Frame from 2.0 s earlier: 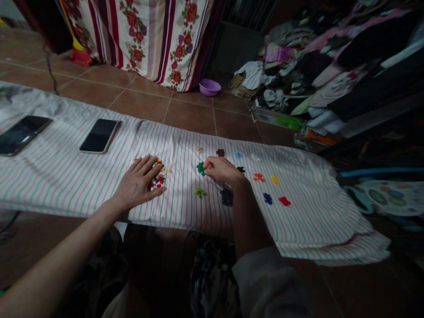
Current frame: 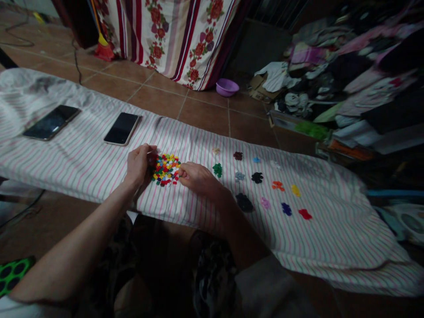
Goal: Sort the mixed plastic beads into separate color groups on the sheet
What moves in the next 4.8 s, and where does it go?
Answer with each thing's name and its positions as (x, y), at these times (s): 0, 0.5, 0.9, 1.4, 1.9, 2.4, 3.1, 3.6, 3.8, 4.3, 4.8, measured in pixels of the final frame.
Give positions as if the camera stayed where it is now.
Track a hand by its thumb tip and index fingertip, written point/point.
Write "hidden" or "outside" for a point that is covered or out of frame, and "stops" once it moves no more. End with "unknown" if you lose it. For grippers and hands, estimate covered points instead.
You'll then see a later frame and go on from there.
small green plastic bead: hidden (203, 159) (220, 161) (220, 164) (219, 164) hidden hidden hidden hidden hidden hidden
right hand: (183, 177)/(180, 177) (207, 162)/(202, 164) (226, 163)/(218, 162) (225, 168)/(219, 164) (226, 165)/(219, 165) (135, 210)/(116, 209) (124, 272)/(93, 255) (169, 171)/(165, 163) (185, 165)/(178, 160) (181, 164)/(175, 159) (181, 163)/(176, 160)

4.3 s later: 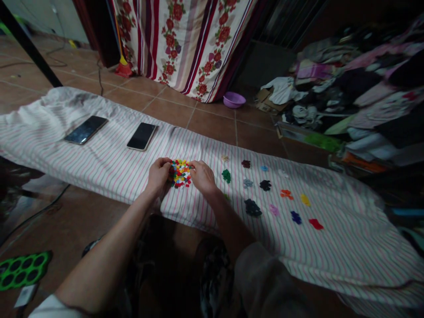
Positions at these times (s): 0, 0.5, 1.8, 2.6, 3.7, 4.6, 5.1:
small green plastic bead: hidden (189, 165) (236, 168) (231, 175) hidden hidden hidden
right hand: (193, 170)/(187, 165) (192, 169)/(187, 165) (238, 171)/(234, 167) (236, 179)/(228, 173) (198, 172)/(192, 171) (185, 172)/(182, 172) (185, 171)/(183, 171)

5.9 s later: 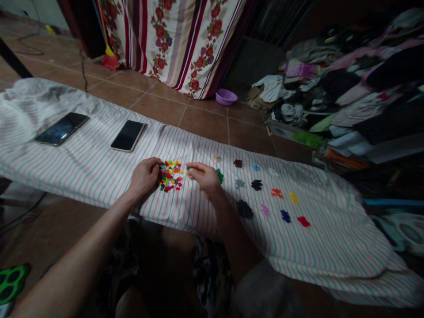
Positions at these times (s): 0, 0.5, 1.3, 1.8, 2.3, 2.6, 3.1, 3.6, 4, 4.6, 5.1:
small green plastic bead: (187, 168) (224, 165) (221, 173) hidden hidden hidden hidden hidden hidden hidden hidden
small green plastic bead: hidden hidden hidden hidden hidden hidden hidden hidden (163, 173) (184, 163) (191, 166)
left hand: (157, 166)/(162, 164) (158, 166)/(163, 163) (159, 164)/(163, 163) (156, 166)/(163, 163) (153, 171)/(162, 171) (154, 171)/(162, 173) (153, 172)/(162, 173) (153, 171)/(164, 171) (153, 171)/(163, 171) (155, 171)/(165, 169) (164, 170)/(171, 166)
right hand: (187, 169)/(185, 166) (227, 167)/(223, 162) (227, 176)/(218, 171) (207, 168)/(201, 166) (170, 178)/(164, 176) (169, 174)/(167, 174) (168, 172)/(167, 174) (166, 174)/(165, 173) (166, 173)/(165, 173) (184, 167)/(183, 163) (192, 171)/(190, 165)

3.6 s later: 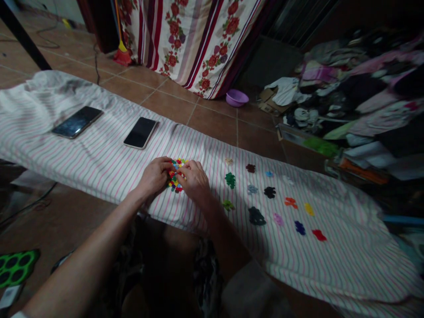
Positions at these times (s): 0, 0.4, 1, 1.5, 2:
small green plastic bead: hidden (174, 173) (197, 164) (205, 168) (223, 175)
left hand: (165, 170)/(175, 171) (165, 171)/(174, 171) (167, 171)/(176, 169) (176, 170)/(182, 167) (179, 167)/(180, 164)
right hand: (178, 174)/(176, 174) (178, 173)/(177, 174) (198, 169)/(196, 164) (205, 173)/(203, 167) (225, 178)/(221, 176)

